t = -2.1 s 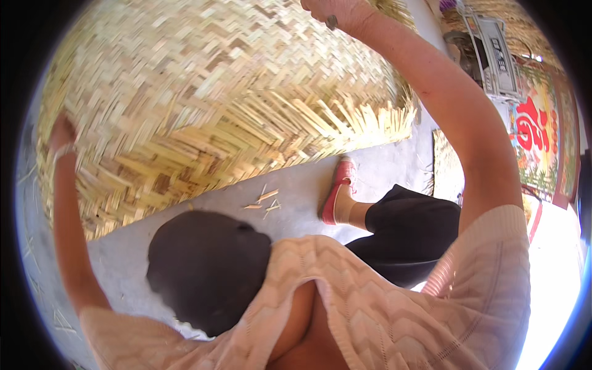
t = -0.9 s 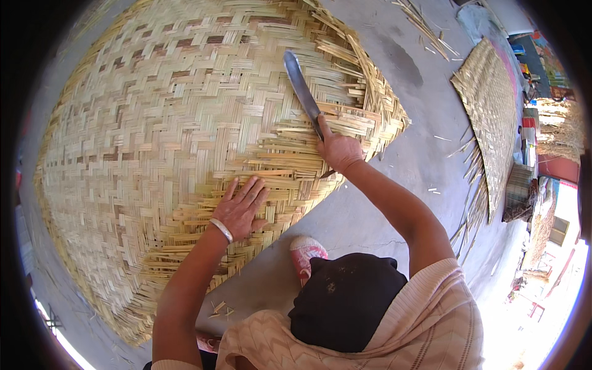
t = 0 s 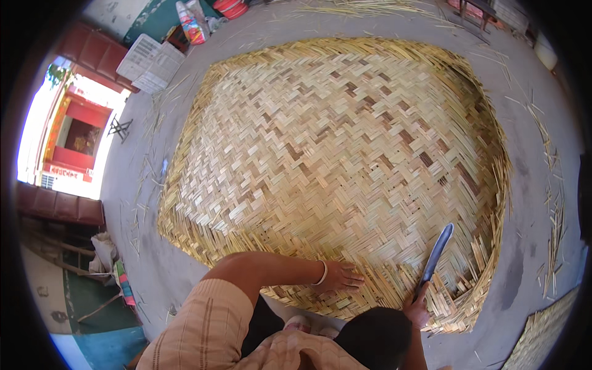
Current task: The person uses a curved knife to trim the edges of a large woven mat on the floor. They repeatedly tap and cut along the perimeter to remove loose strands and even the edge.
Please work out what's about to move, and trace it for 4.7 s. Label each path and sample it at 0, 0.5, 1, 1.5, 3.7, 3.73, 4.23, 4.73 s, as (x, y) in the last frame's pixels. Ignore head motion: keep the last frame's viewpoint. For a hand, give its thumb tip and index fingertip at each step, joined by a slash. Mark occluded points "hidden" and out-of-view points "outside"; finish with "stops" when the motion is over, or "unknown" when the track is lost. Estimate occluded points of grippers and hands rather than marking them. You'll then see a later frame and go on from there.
curved metal knife: (432, 262) (437, 259) (440, 259) (445, 259) (249, 270) (250, 269) (256, 262) (252, 260)
left hand: (331, 297)/(358, 288) (341, 294)/(362, 290) (349, 290)/(366, 288) (350, 293)/(367, 289) (249, 241)/(252, 245) (249, 241)/(251, 245) (241, 234)/(245, 242) (247, 236)/(250, 241)
right hand: (411, 295)/(430, 281) (415, 302)/(434, 279) (419, 296)/(437, 279) (422, 301)/(425, 299) (262, 284)/(264, 275) (264, 282)/(266, 274) (269, 284)/(273, 269) (265, 281)/(272, 271)

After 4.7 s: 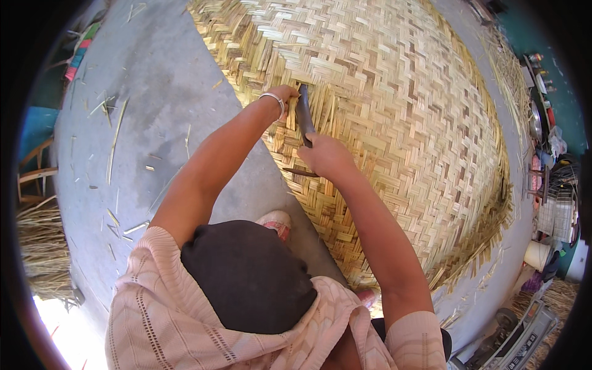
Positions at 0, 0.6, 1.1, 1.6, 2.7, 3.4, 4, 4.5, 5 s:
curved metal knife: (306, 120) (307, 124) (310, 125) (332, 154) (310, 152) (320, 134) (319, 135) (316, 135) (314, 133)
left hand: (296, 91)/(294, 97) (303, 90)/(298, 96) (301, 96)/(286, 96) (301, 95)/(285, 94) (303, 109)/(298, 113) (303, 104)/(302, 110) (304, 103)/(301, 109) (306, 108)/(303, 114) (306, 109)/(299, 115)
right hand: (302, 152)/(309, 148) (302, 157)/(311, 149) (311, 160)/(316, 151) (339, 207)/(345, 182) (331, 193)/(324, 170) (332, 159)/(330, 151) (323, 164)/(326, 158) (314, 169)/(321, 154) (311, 168)/(318, 151)

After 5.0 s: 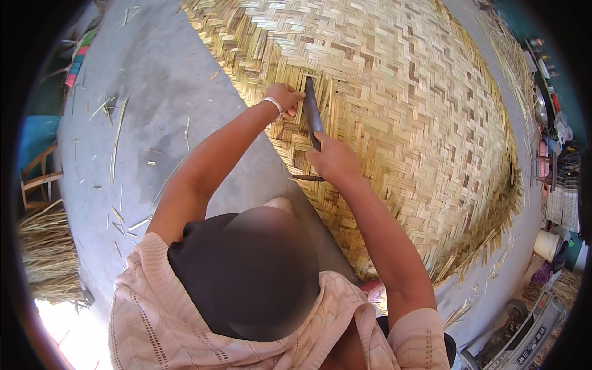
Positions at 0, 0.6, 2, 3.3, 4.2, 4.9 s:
curved metal knife: (313, 117) (315, 119) (342, 133) (319, 122) stops
left hand: (305, 95)/(298, 102) (304, 102)/(291, 103) (311, 105)/(305, 104) (311, 87)/(306, 96) (313, 95)/(304, 100) (310, 113)/(293, 108)
right hand: (311, 152)/(318, 135) (316, 157)/(322, 142) (348, 189)/(352, 161) (321, 149)/(324, 142) (314, 158)/(323, 142) (322, 162)/(327, 153)

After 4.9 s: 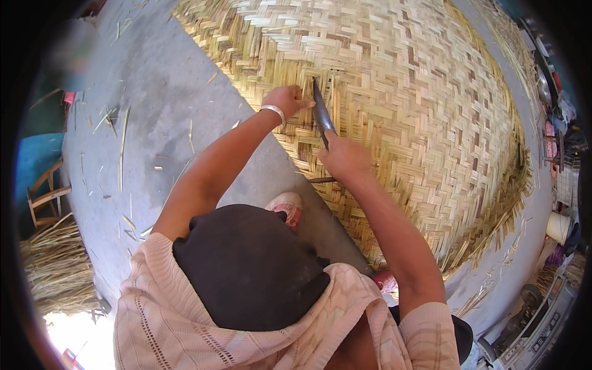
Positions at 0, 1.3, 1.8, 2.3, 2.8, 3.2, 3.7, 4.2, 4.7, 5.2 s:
curved metal knife: (323, 117) (353, 129) (323, 136) (329, 125) (326, 122) (324, 121) (324, 120) (329, 141) (336, 179) (334, 156)
left hand: (312, 106)/(294, 102) (329, 91)/(322, 92) (318, 90)/(313, 93) (312, 84)/(311, 93) (316, 85)/(313, 94) (316, 96)/(313, 101) (322, 92)/(311, 102) (317, 110)/(300, 108) (324, 104)/(323, 102) (318, 113)/(319, 115)
right hand: (327, 153)/(332, 144) (367, 185)/(367, 160) (345, 182)/(340, 162) (347, 157)/(342, 150) (335, 157)/(336, 148) (323, 152)/(331, 135) (323, 152)/(329, 137) (334, 183)/(339, 168) (370, 241)/(360, 209) (357, 206)/(350, 185)

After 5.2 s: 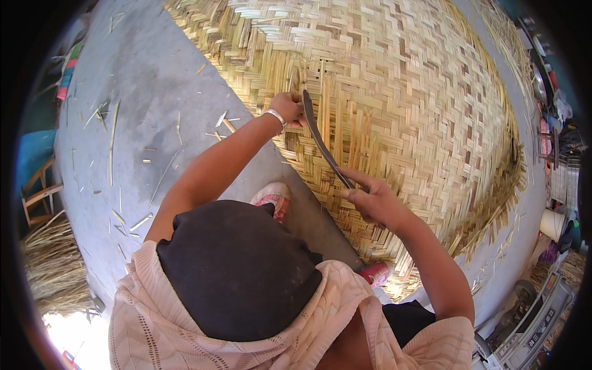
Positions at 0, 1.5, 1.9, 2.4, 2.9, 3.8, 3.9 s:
curved metal knife: (321, 145) (342, 120) (338, 111) (350, 124) (338, 135) (327, 130) (327, 130)
left hand: (306, 103)/(307, 105) (305, 88)/(303, 88) (308, 186)/(310, 185) (314, 104)/(309, 102) (311, 106)/(303, 106) (311, 101)/(309, 106) (312, 100)/(309, 106)
right hand: (344, 195)/(338, 175) (366, 146)/(362, 130) (360, 141)/(359, 126) (372, 176)/(366, 151) (357, 185)/(353, 162) (335, 163)/(335, 150) (334, 164)/(335, 150)

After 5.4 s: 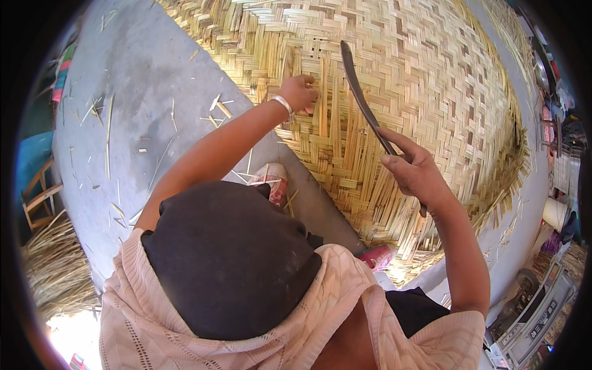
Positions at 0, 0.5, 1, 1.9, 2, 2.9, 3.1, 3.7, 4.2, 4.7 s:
curved metal knife: (365, 109) (357, 118) (340, 129) (328, 121) (325, 116) (330, 115) (330, 115) (339, 135) (336, 128) (385, 132)
left hand: (317, 90)/(314, 85) (321, 100)/(320, 100) (317, 103)/(309, 107) (314, 85)/(312, 95) (315, 89)/(311, 98) (320, 93)/(313, 103) (317, 105)/(297, 101) (313, 89)/(302, 100) (312, 93)/(298, 98) (323, 92)/(318, 88)
right hand: (383, 160)/(379, 135) (375, 169)/(372, 146) (363, 177)/(356, 152) (329, 152)/(334, 135) (325, 145)/(330, 127) (333, 147)/(334, 127) (334, 148)/(335, 131) (357, 185)/(357, 162) (351, 170)/(351, 151) (398, 185)/(396, 153)

